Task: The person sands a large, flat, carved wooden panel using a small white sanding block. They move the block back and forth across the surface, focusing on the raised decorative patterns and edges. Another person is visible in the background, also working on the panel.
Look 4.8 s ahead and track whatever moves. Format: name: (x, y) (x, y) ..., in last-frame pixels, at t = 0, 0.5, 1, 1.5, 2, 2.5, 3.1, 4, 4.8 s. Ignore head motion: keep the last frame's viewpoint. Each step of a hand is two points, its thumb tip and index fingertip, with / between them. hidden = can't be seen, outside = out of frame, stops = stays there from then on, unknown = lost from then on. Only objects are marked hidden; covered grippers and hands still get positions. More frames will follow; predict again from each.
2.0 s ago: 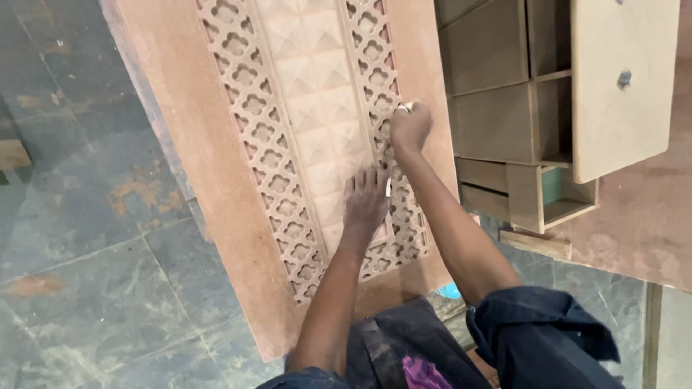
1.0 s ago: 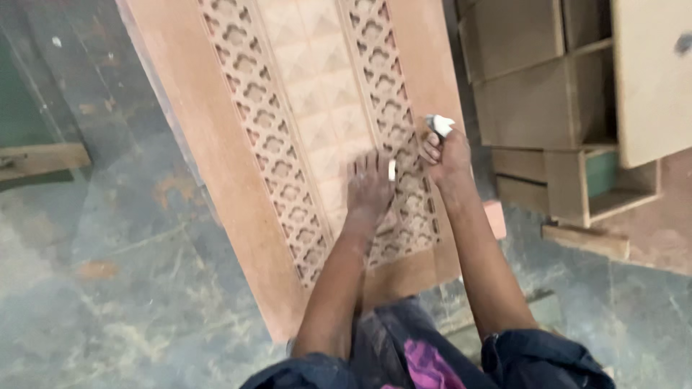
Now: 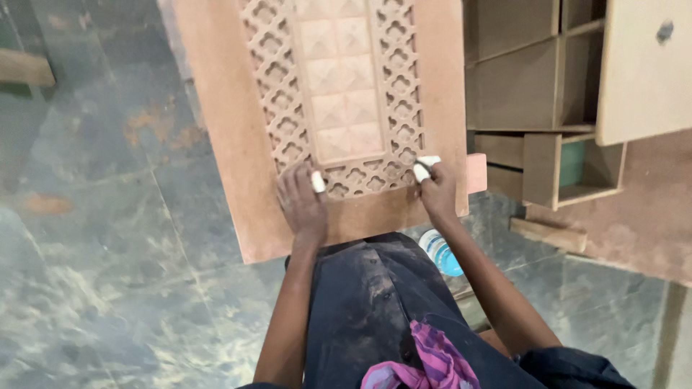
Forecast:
small dark folded piece of sandpaper: (421, 164) (419, 173) (425, 171) (431, 173) (428, 161) (348, 297) outside outside (106, 347)
left hand: (321, 178)/(310, 163) (331, 189)/(324, 156) (343, 187)/(335, 152) (346, 180)/(337, 152) (342, 196)/(327, 171) (344, 311)/(348, 297) outside/(265, 378) outside outside/(56, 359)
right hand: (420, 173)/(416, 167) (433, 190)/(425, 183) (443, 188)/(430, 182) (448, 190)/(436, 174) (439, 165)/(430, 159) (358, 304)/(343, 300) outside outside (137, 348)/(141, 332)

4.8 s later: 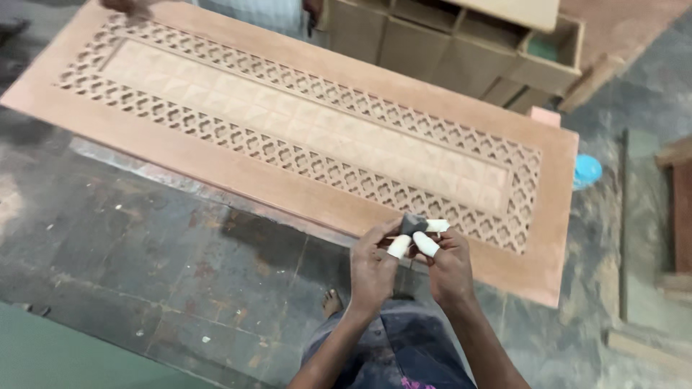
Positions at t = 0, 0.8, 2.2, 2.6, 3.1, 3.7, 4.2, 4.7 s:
small dark folded piece of sandpaper: (412, 225) (382, 217) (476, 185) (523, 184) (516, 190) (516, 194) (510, 183) (505, 193)
left hand: (402, 242)/(403, 220) (377, 228)/(384, 215) (439, 151)/(434, 134) (439, 147)/(425, 130) (439, 143)/(425, 129) (437, 136)/(424, 126) stops
right hand: (422, 238)/(417, 230) (386, 233)/(385, 216) (477, 189)/(475, 186) (527, 190)/(524, 187) (521, 195)/(520, 192) (524, 198)/(523, 198) (516, 187)/(510, 182) (519, 209)/(514, 198)

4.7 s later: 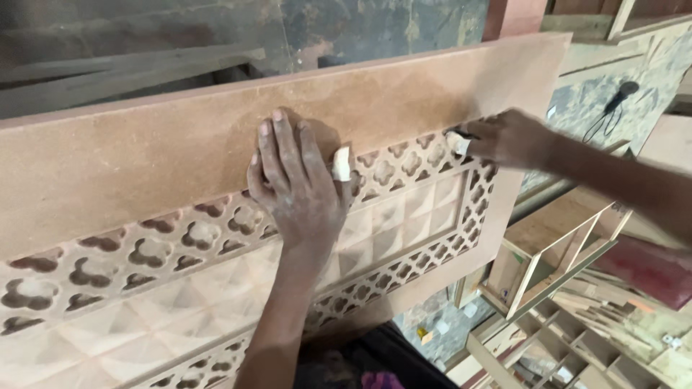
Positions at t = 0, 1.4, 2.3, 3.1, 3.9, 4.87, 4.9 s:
small dark folded piece of sandpaper: (452, 133) (421, 142) (429, 139) (421, 148) (407, 154) hidden hidden
left hand: (340, 150)/(297, 126) (339, 161)/(299, 134) (330, 164)/(306, 131) (355, 150)/(317, 122) (368, 159)/(339, 123) (236, 253)/(162, 255) (225, 266)/(144, 275)
right hand: (476, 162)/(470, 149) (430, 149)/(423, 148) (463, 161)/(453, 150) (439, 155)/(434, 154) (430, 179)/(418, 163) (407, 102)/(417, 88) (408, 101)/(419, 87)

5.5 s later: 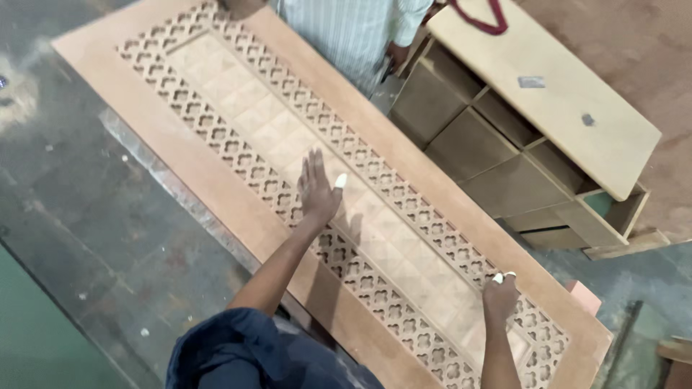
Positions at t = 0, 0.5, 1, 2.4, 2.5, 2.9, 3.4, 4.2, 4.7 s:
small dark folded piece of sandpaper: (502, 274) (465, 258) (429, 241) (348, 194) (345, 195) (358, 211) (404, 313) (402, 279) (397, 271)
left hand: (343, 178)/(316, 150) (320, 182)/(295, 153) (354, 182)/(347, 164) (356, 194)/(347, 190) (353, 192)/(346, 187) (351, 200)/(352, 207) (396, 307)/(401, 307) (398, 272)/(403, 273) (394, 262)/(400, 260)
right hand: (496, 273)/(502, 276) (505, 268)/(513, 266) (430, 253)/(437, 236) outside/(406, 36) outside/(404, 43) (399, 182)/(402, 178) (404, 319)/(411, 310) (412, 298)/(414, 281) (412, 286)/(408, 271)

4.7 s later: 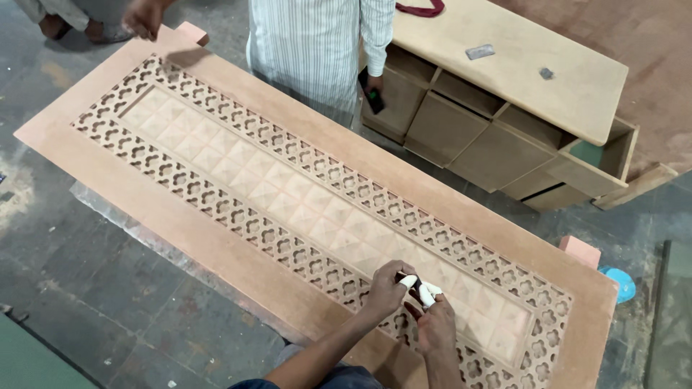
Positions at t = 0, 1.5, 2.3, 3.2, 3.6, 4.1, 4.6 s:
small dark folded piece of sandpaper: (412, 287) (433, 289) (437, 297) (442, 261) (445, 244) (485, 279) (485, 273)
left hand: (406, 280)/(411, 276) (422, 288)/(429, 285) (429, 291)/(431, 293) (421, 260)/(416, 261) (445, 165)/(424, 124) (427, 236)/(427, 214) (430, 256)/(421, 228)
right hand: (432, 298)/(424, 284) (438, 304)/(443, 287) (443, 301)/(440, 295) (425, 271)/(420, 263) (446, 247)/(440, 236) (480, 280)/(477, 273) (484, 278)/(483, 279)

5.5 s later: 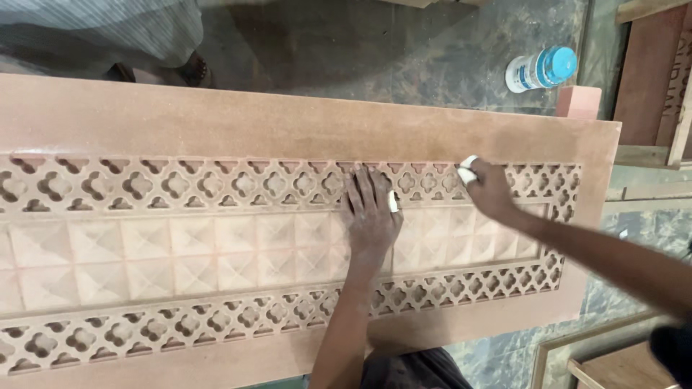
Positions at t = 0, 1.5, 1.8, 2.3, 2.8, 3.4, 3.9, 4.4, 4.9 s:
small dark folded piece of sandpaper: (461, 166) (468, 166) (470, 176) (439, 167) (442, 168) (450, 189) (457, 207) (461, 236) (417, 151)
left hand: (390, 196)/(373, 169) (390, 197)/(370, 169) (391, 197)/(371, 170) (388, 195)/(369, 169) (386, 192)/(368, 167) (391, 198)/(369, 169) (399, 179)/(400, 158) (409, 152)/(409, 146) (377, 185)/(369, 156)
right hand: (464, 172)/(463, 165) (485, 178)/(471, 172) (479, 181)/(472, 176) (438, 172)/(441, 173) (441, 173)/(438, 169) (438, 179)/(432, 166) (452, 211)/(452, 206) (458, 244)/(454, 239) (414, 153)/(416, 153)

